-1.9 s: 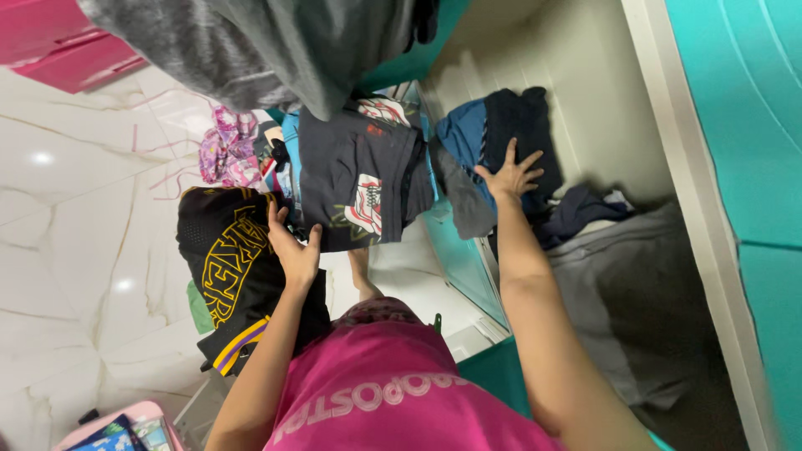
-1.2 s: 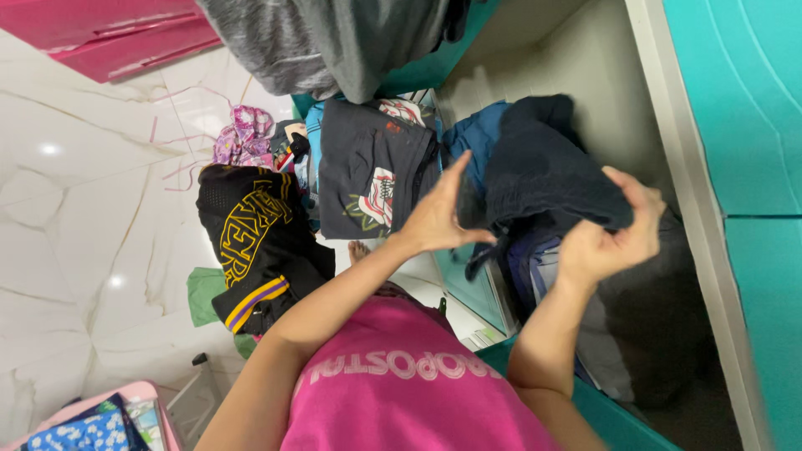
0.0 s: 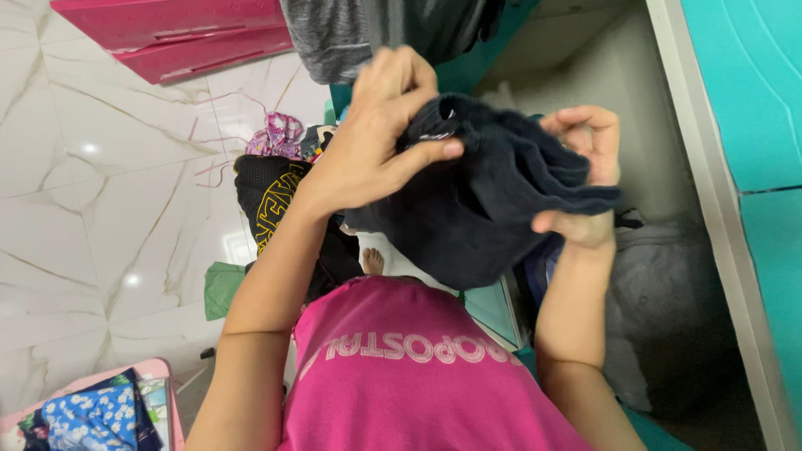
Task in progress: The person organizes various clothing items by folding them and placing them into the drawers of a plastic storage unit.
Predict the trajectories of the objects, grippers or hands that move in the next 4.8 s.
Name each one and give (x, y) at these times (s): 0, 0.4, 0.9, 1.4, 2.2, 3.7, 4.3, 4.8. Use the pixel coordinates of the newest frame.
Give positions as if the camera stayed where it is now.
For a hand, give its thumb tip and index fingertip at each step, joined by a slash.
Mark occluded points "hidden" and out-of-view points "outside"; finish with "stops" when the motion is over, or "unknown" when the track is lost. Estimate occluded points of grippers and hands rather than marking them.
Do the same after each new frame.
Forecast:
dark navy drawstring shorts: (479, 188) (528, 144) (532, 164) (413, 164) stops
folded blue and gray shorts: (529, 109) (529, 109) (529, 109) (529, 109) (527, 156) (632, 81) (593, 87) (540, 133)
left hand: (456, 154)/(440, 102) (432, 148)/(426, 81) (505, 100)/(510, 84) (387, 139)/(380, 105) (382, 162)/(357, 152) (384, 172)/(358, 147) (383, 181)/(368, 158) (380, 186)/(370, 167)
right hand: (544, 218)/(569, 133) (577, 204)/(575, 126) (539, 212)/(547, 183) (416, 205)/(397, 209) (513, 194)/(501, 195) (666, 106)/(657, 90) (685, 129)/(677, 111) (519, 186)/(530, 204)

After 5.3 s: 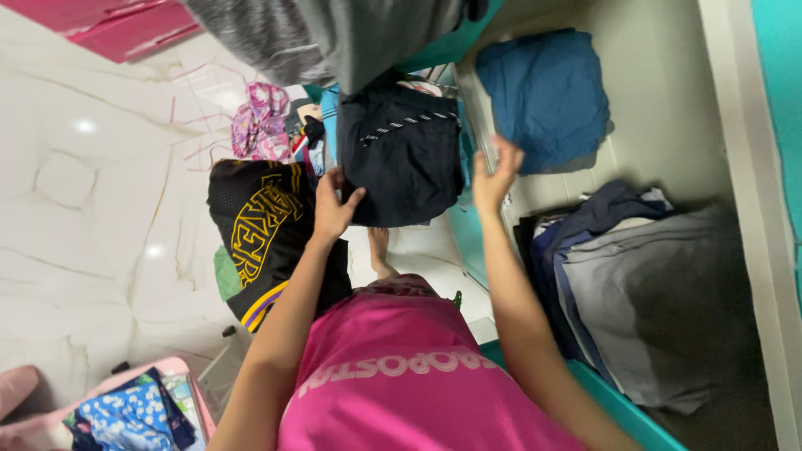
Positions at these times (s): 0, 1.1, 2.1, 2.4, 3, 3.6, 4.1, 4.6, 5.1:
dark navy drawstring shorts: (400, 153) (397, 153) (630, 54) (545, 91) (536, 96) stops
light blue plaid shorts: (330, 119) (330, 119) (330, 119) (330, 119) (394, 148) (409, 143) (599, 19) (545, 72) (560, 64)
red, black and blue knit hat: hidden hidden hidden hidden hidden hidden (399, 123) (399, 123) (409, 109)
left hand: (362, 190)/(344, 172) (363, 175)/(347, 177) (423, 177)/(422, 157) (390, 196)/(394, 181) (366, 177)/(340, 164) (404, 162)/(384, 148) (406, 205)/(408, 192) (397, 198)/(396, 184) (402, 139)/(376, 117)
right hand: (480, 157)/(494, 142) (400, 198)/(383, 206) (674, 89)/(659, 64) (557, 137)/(582, 138) (499, 123)/(515, 112) (454, 175)/(437, 167) (639, 73)/(635, 54) (536, 63)/(580, 47) (501, 70)/(519, 44)

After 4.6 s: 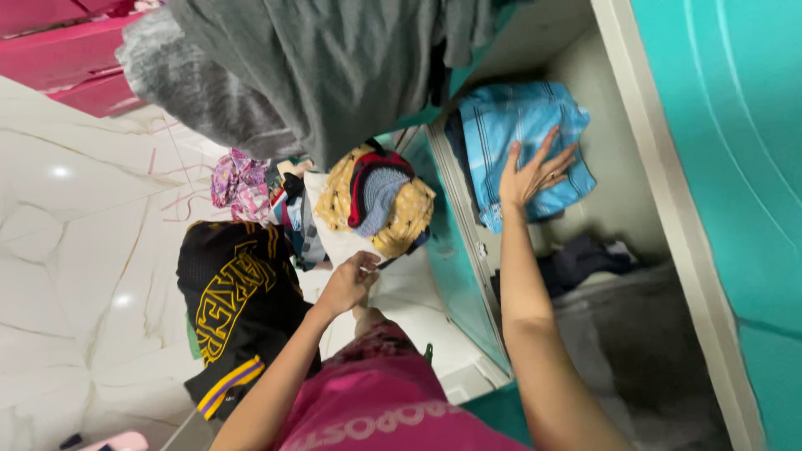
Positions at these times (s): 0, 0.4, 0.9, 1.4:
light blue plaid shorts: (524, 150) (539, 143) (541, 189) (541, 189)
red, black and blue knit hat: (378, 192) (392, 181) (356, 240) outside
left hand: (377, 272)/(376, 257) (384, 212)/(358, 189) (370, 273)/(356, 246) (194, 330)/(170, 327)
right hand: (515, 143)/(557, 131) (482, 144)/(499, 121) (421, 234)/(391, 221) (453, 11)/outside

